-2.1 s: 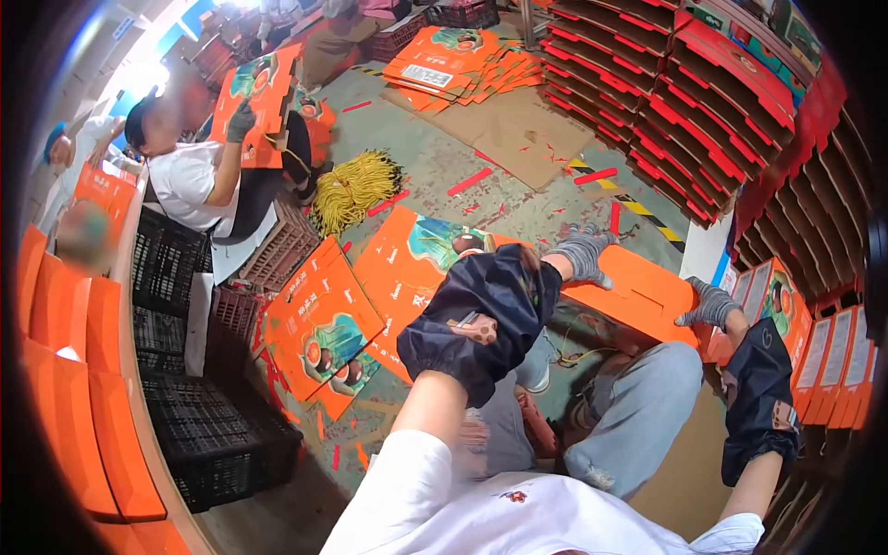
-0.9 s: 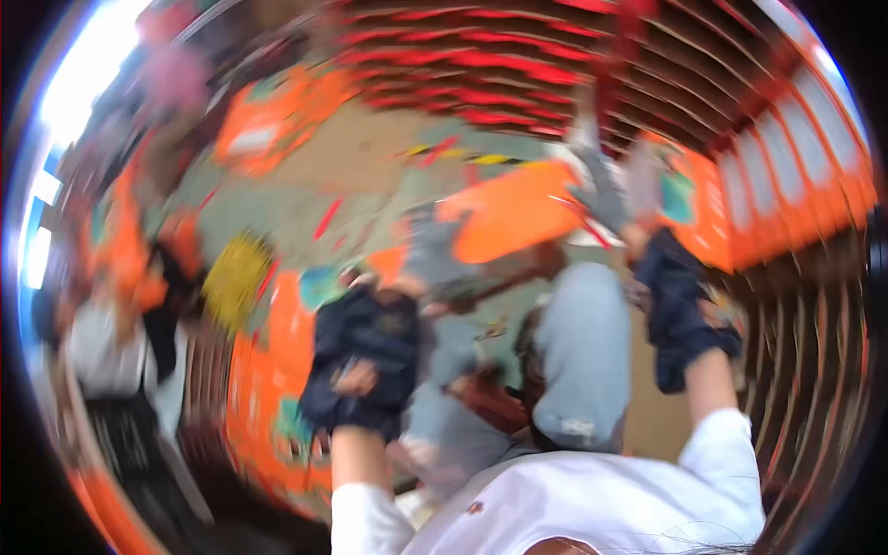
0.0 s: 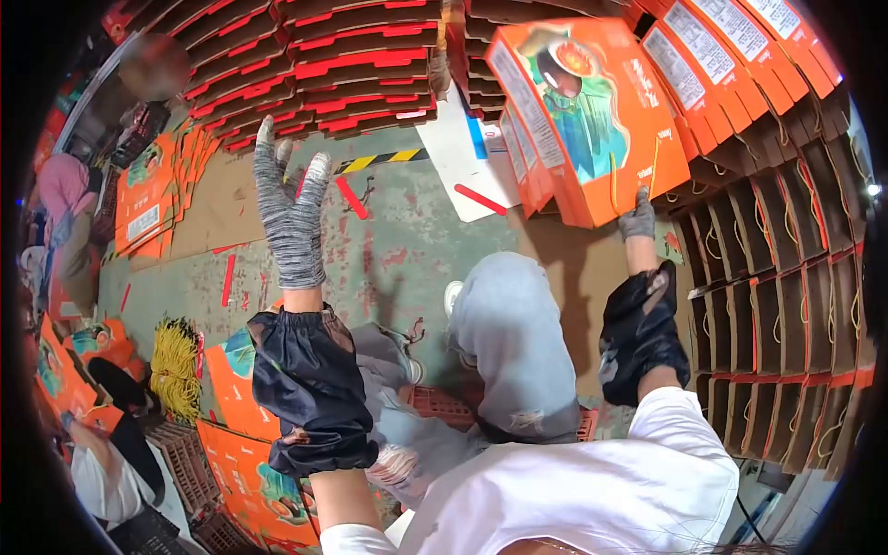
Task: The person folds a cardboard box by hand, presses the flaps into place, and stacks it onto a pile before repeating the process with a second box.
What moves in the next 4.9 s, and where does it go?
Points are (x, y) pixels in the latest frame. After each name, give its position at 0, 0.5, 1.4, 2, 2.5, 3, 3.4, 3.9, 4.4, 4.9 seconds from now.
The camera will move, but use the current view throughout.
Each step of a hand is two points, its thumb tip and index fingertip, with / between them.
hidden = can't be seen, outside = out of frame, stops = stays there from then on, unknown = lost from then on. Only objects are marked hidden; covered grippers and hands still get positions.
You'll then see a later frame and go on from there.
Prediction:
orange printed cardboard box: (240, 377) (240, 377) (279, 385) (266, 394) (228, 350) (319, 200) (280, 234) (279, 241) (320, 246) (307, 229)
left hand: (320, 154)/(273, 119) (291, 171)/(252, 141) (337, 437)/(345, 430) (313, 415)/(326, 396) (264, 414)/(266, 401) (231, 285)/(255, 281) (226, 301)/(249, 281) (224, 299)/(262, 285) (262, 293)/(311, 302) (320, 317)/(334, 303)
right hand: (645, 184)/(638, 181) (625, 172)/(623, 180) (426, 192)/(415, 171) (408, 242)/(402, 236) (420, 261)/(392, 241) (390, 149)/(387, 111) (331, 188)/(318, 153) (321, 165)/(317, 145) (376, 145)/(378, 140) (319, 198)/(322, 187)

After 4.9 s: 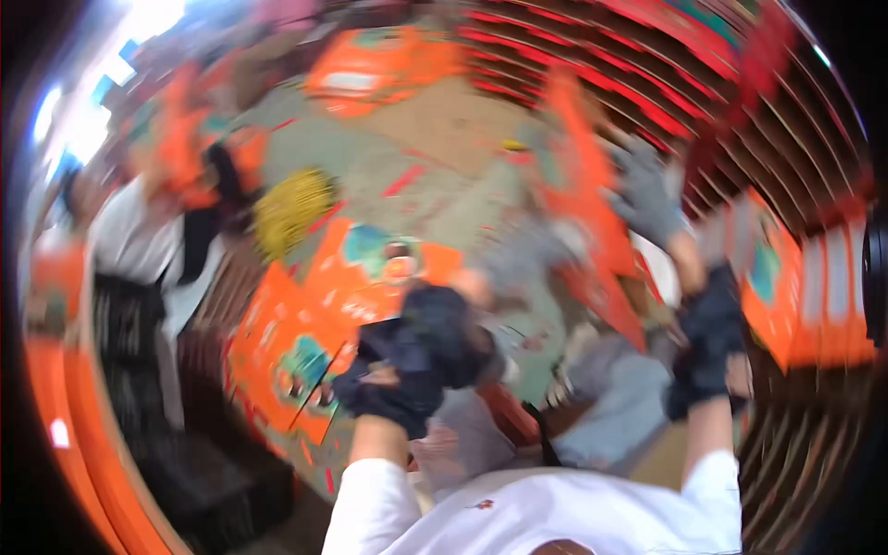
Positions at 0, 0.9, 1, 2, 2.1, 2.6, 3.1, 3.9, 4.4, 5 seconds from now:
orange printed cardboard box: (590, 208) (585, 229) (585, 235) (588, 248) (587, 251) (576, 249) (577, 245) (573, 247) (569, 271) (576, 280)
left hand: (563, 280)/(566, 276) (551, 212)/(540, 196) (563, 224)/(546, 210) (578, 222)/(567, 204) (553, 213)/(538, 199) (548, 212)/(550, 186) (574, 283)/(572, 234) (574, 280)/(584, 245) (495, 213)/(513, 215) (523, 258)/(527, 243)
right hand: (612, 194)/(615, 188) (596, 222)/(593, 214) (595, 222)/(593, 214) (576, 257)/(596, 251) (588, 260)/(613, 259) (597, 244)/(624, 254) (620, 245)/(628, 230) (636, 236)/(648, 215) (646, 253)/(653, 231) (660, 268)/(648, 240)

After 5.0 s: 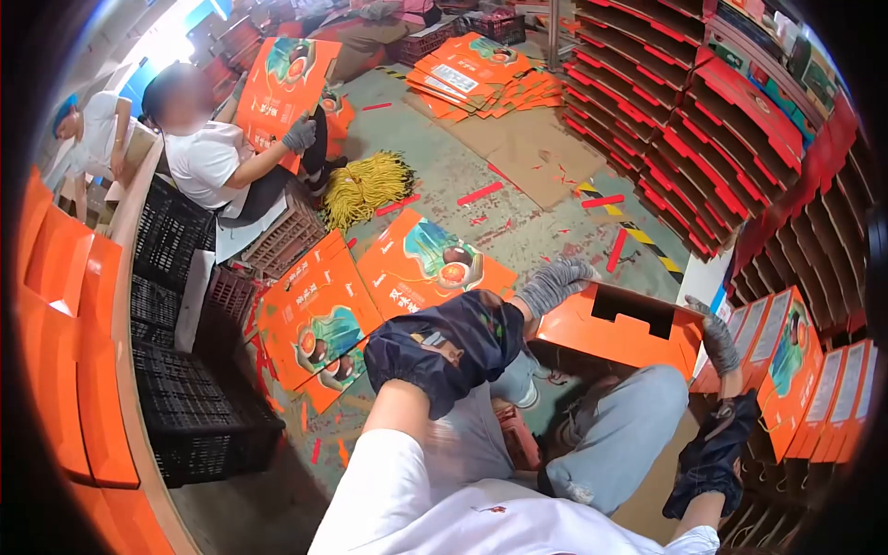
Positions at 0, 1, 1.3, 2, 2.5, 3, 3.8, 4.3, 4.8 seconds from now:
orange printed cardboard box: (622, 323) (616, 321) (628, 327) (633, 281) (754, 278) (805, 379) (807, 345) stops
left hand: (583, 289)/(591, 276) (588, 307)/(599, 265) (584, 357)/(611, 290) (595, 299)/(611, 236) (677, 229)/(664, 156) (667, 199)/(657, 151) (374, 335)/(385, 336) (354, 328)/(364, 326) (403, 324)/(403, 322)
right hand: (698, 330)/(693, 303) (662, 325)/(669, 288) (666, 332)/(678, 300) (718, 320)/(734, 311) (768, 388)/(775, 378) (795, 449)/(794, 446) (807, 444)/(808, 440) (813, 370)/(818, 361) (665, 288)/(663, 271)

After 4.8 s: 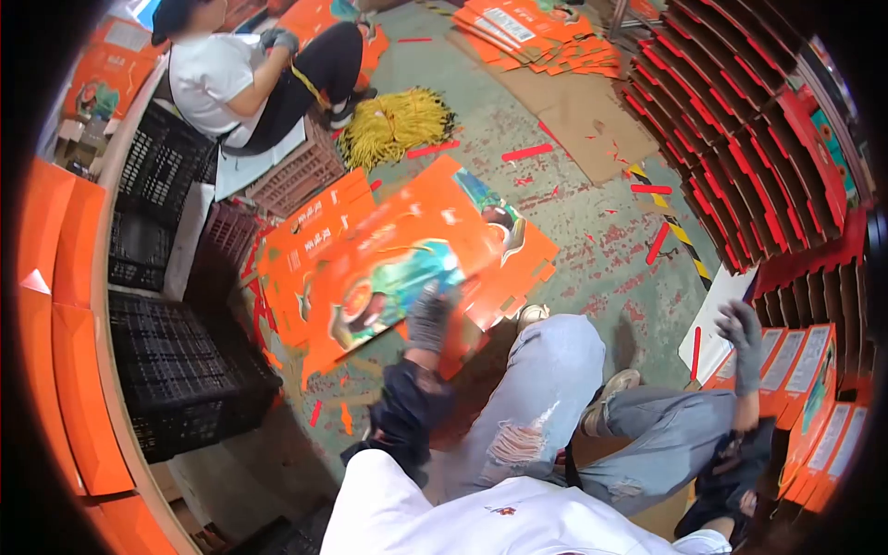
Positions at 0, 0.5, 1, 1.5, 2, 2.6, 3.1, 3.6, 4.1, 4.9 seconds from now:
orange printed cardboard box: (395, 277) (717, 217) (733, 206) (729, 293) (694, 292) (702, 326) (687, 299) (695, 299) (693, 303) (669, 300)
left hand: (443, 296)/(443, 293) (680, 324)/(684, 302) (657, 198)/(646, 187) (676, 259)/(672, 248) (680, 219)/(677, 213) (697, 295)/(686, 279) (673, 253)/(667, 231) (687, 305)/(708, 288) (683, 314)/(701, 299) (648, 238)/(637, 223)
right hand: (738, 322)/(737, 303) (749, 293)/(743, 282) (772, 300)/(793, 294) (798, 311)/(802, 296) (747, 328)/(752, 322) (694, 334)/(697, 326) (699, 319)/(711, 318) (730, 304)/(735, 306) (754, 310)/(761, 287) (727, 308)/(738, 295)

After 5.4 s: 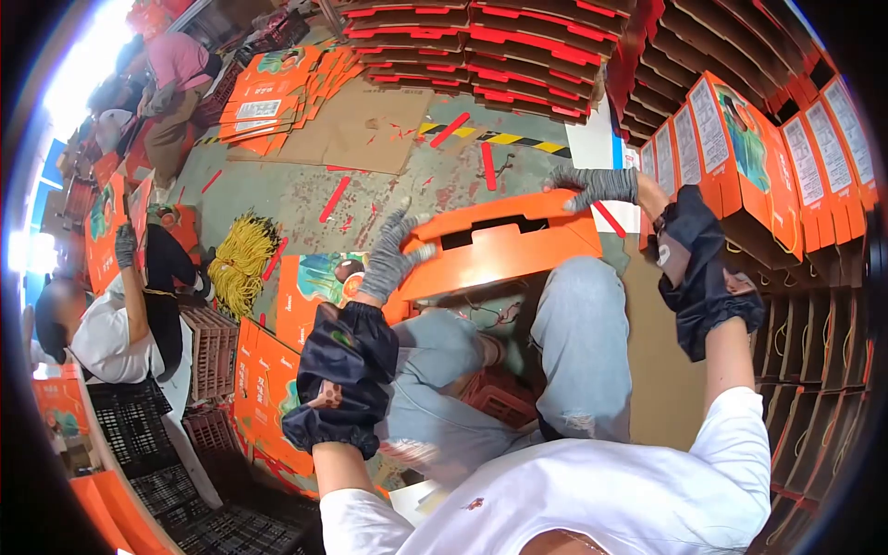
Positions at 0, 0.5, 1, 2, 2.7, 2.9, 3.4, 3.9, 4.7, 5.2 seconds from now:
orange printed cardboard box: (497, 247) (487, 241) (496, 218) (789, 156) (771, 135) (762, 124) stops
orange printed cardboard box: (271, 388) (271, 388) (271, 388) (271, 388) (271, 388) (271, 388) (271, 388) (254, 391) (375, 100) (486, 176)
left hand: (433, 251)/(422, 216) (440, 250)/(417, 211) (467, 278)/(461, 210) (390, 129)/(390, 106) (347, 146)/(348, 116) (271, 233)/(274, 196) (333, 402)/(343, 397) (290, 368)/(298, 368) (321, 227)/(325, 185) (398, 186)/(385, 174)
right hand: (563, 211)/(545, 188) (533, 226)/(536, 182) (552, 193)/(561, 150) (820, 226)/(815, 221) (804, 184)/(786, 175) (798, 194)/(782, 183) (691, 165)/(681, 174) (584, 189)/(581, 189) (534, 156)/(522, 143) (588, 133)/(598, 115)

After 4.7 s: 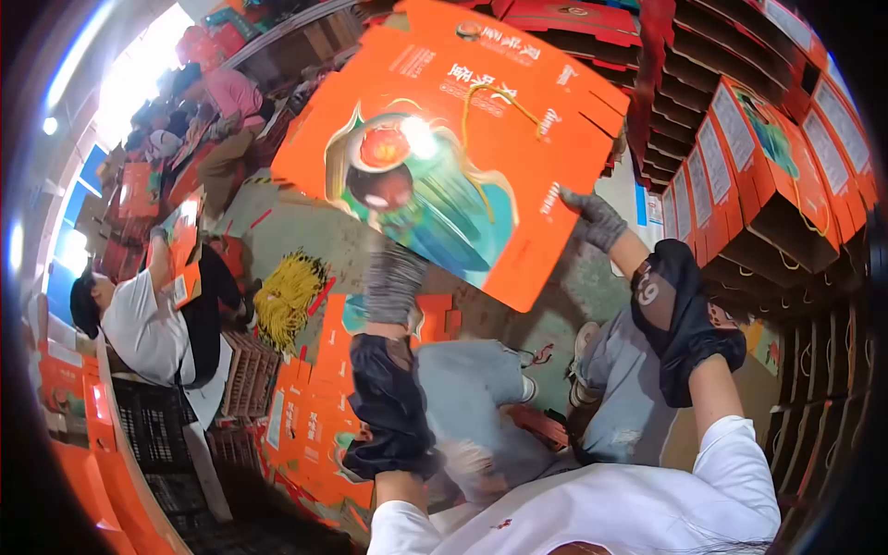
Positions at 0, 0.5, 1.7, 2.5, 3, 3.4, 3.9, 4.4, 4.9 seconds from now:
orange printed cardboard box: (451, 146) (531, 208) (555, 240) (525, 229) (525, 223) (528, 232) (519, 256) (524, 264) (524, 266)
left hand: (400, 241)/(400, 213) (456, 222)/(443, 213) (510, 237)/(498, 227) (526, 286)/(518, 228) (520, 289)/(516, 239) (527, 283)/(529, 244) (465, 256)/(445, 241) (485, 264)/(480, 244) (499, 278)/(485, 237)
right hand: (565, 196)/(555, 187) (606, 176)/(614, 161) (540, 270)/(556, 260) (538, 235)/(567, 229) (590, 157)/(583, 145) (574, 214)/(578, 190) (586, 222)/(587, 204) (583, 232)/(574, 222) (575, 263)/(578, 226)

